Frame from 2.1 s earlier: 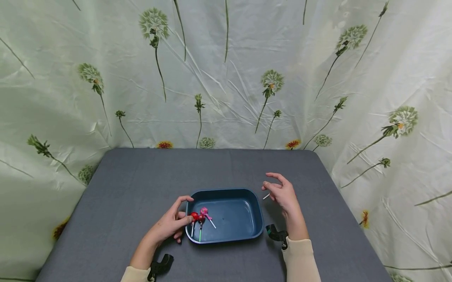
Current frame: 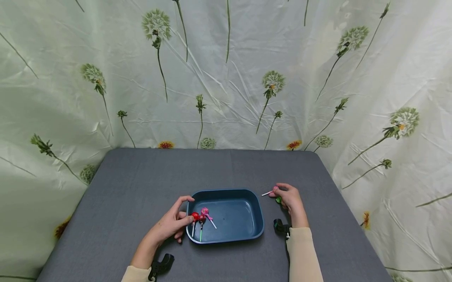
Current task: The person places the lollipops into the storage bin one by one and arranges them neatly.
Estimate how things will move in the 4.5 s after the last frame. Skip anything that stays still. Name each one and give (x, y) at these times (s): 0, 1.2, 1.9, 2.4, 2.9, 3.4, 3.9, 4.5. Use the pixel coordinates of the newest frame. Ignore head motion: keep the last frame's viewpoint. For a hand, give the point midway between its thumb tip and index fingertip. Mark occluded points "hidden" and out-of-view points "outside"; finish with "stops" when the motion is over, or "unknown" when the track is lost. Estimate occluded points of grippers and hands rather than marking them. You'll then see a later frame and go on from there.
pink lollipop: (271, 192) (274, 193) (273, 190) (265, 188) (248, 195) (234, 202) (225, 207) (219, 211)
right hand: (274, 188) (273, 190) (271, 187) (262, 185) (245, 192) (230, 200) (220, 204) (214, 209)

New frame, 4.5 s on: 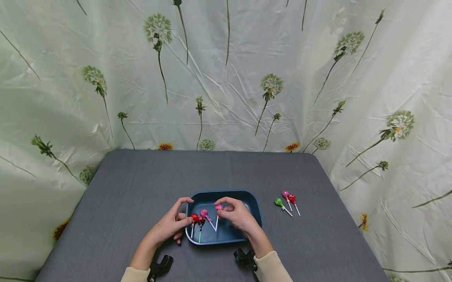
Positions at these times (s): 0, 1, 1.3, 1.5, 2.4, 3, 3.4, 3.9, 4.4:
pink lollipop: (218, 212) (216, 219) stops
right hand: (214, 210) (211, 216) (210, 217) (210, 217) (215, 209) (234, 198) (249, 195) (262, 194) (274, 193)

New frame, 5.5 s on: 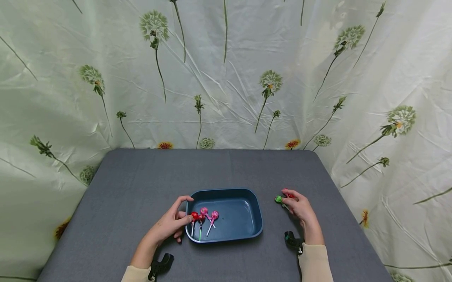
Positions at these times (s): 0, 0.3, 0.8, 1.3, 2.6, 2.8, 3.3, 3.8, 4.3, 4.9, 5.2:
green lollipop: (281, 202) (280, 202) (278, 203) (277, 203) (264, 193) (259, 194) (249, 196) (238, 201) (229, 204) (225, 206) (224, 208)
right hand: (281, 197) (279, 199) (276, 200) (275, 200) (262, 189) (256, 189) (246, 192) (235, 197) (225, 201) (221, 203) (220, 205)

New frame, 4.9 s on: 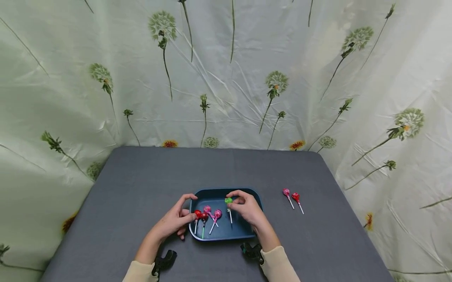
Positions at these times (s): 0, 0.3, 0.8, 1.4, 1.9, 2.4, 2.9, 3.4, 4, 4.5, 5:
right hand: (225, 202) (224, 204) (223, 206) (224, 208) (223, 209) (223, 209) (227, 203) (239, 194) (259, 187) (273, 185) (280, 186)

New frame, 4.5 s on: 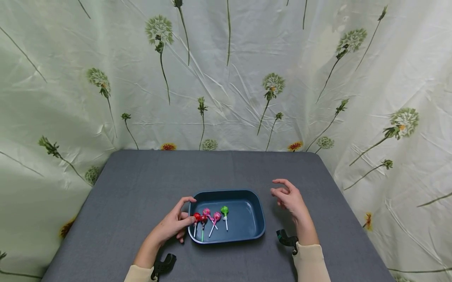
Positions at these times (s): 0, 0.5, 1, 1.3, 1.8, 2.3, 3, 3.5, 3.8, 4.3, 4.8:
pink lollipop with red top: (286, 196) (286, 196) (286, 196) (286, 196) (286, 194) (286, 195) (283, 195) (278, 189) (272, 189) (259, 192) (243, 202)
right hand: (271, 187) (278, 187) (283, 191) (284, 193) (284, 192) (283, 192) (282, 191) (276, 185) (270, 185) (257, 188) (240, 197)

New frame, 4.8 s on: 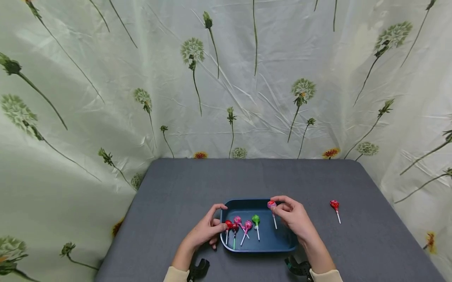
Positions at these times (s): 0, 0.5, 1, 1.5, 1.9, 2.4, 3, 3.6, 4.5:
pink lollipop with red top: (273, 209) (265, 214) (263, 216) (262, 218) (261, 220) (261, 222) stops
right hand: (270, 205) (262, 209) (259, 212) (258, 213) (258, 216) (257, 219) (258, 220) (259, 213) (306, 195)

